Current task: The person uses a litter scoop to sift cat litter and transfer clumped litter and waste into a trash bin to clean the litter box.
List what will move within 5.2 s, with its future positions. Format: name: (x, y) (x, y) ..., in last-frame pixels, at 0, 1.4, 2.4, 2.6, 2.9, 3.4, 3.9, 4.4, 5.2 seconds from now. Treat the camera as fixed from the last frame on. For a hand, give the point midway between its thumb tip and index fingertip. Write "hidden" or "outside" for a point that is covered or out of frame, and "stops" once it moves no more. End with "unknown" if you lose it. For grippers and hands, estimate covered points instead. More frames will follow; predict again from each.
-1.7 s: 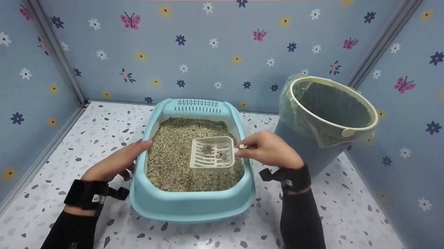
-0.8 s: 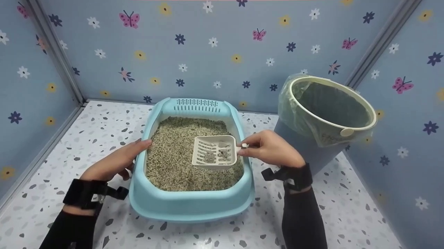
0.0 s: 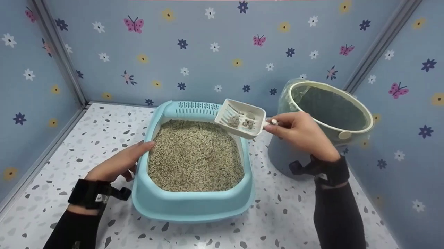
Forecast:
beige slotted litter scoop: (244, 120) (328, 100) (324, 103) (325, 105) (324, 104) (329, 92) (274, 96) (209, 128) (194, 139)
right hand: (261, 127) (336, 110) (341, 112) (340, 112) (340, 112) (343, 105) (286, 111) (221, 136) (210, 147)

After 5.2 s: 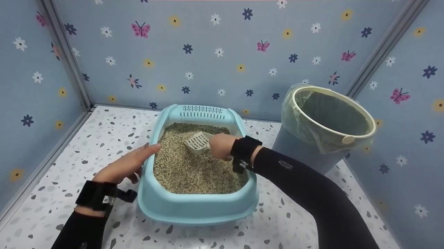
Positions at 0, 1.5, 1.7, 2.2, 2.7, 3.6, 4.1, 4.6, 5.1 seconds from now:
beige slotted litter scoop: (200, 142) (210, 155) stops
left hand: (155, 144) (154, 148) (152, 150) (151, 154) (145, 155) (131, 155) (128, 161) (124, 150) (128, 159)
right hand: (215, 150) (241, 139) (240, 141) (241, 142) (246, 149) (253, 157) (257, 149) (262, 160) (264, 156)

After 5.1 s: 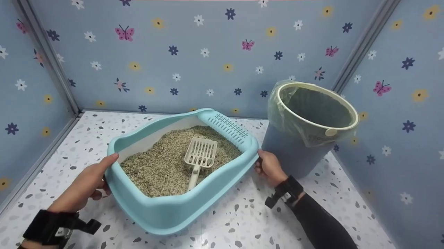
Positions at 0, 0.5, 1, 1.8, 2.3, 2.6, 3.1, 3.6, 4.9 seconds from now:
light blue litter box: (181, 168) (181, 165) (182, 165) (185, 161) (186, 159) stops
left hand: (115, 161) (116, 151) (119, 157) (118, 158) (115, 167) (116, 176) (111, 172) (113, 176) (122, 157)
right hand: (253, 153) (256, 158) (256, 156) (252, 149) (248, 147) (245, 140) (245, 146) (245, 142) (247, 141)

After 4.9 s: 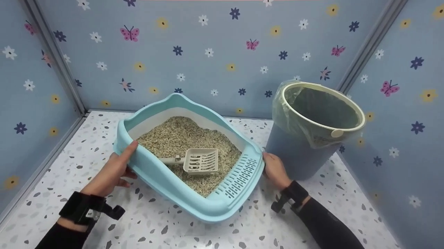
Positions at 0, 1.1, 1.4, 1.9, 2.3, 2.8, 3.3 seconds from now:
left hand: (131, 145) (148, 155) (146, 146) (145, 148) (147, 148) (147, 141) (150, 141)
right hand: (256, 153) (249, 154) (251, 163) (242, 156) (241, 158) (243, 168) (244, 172)

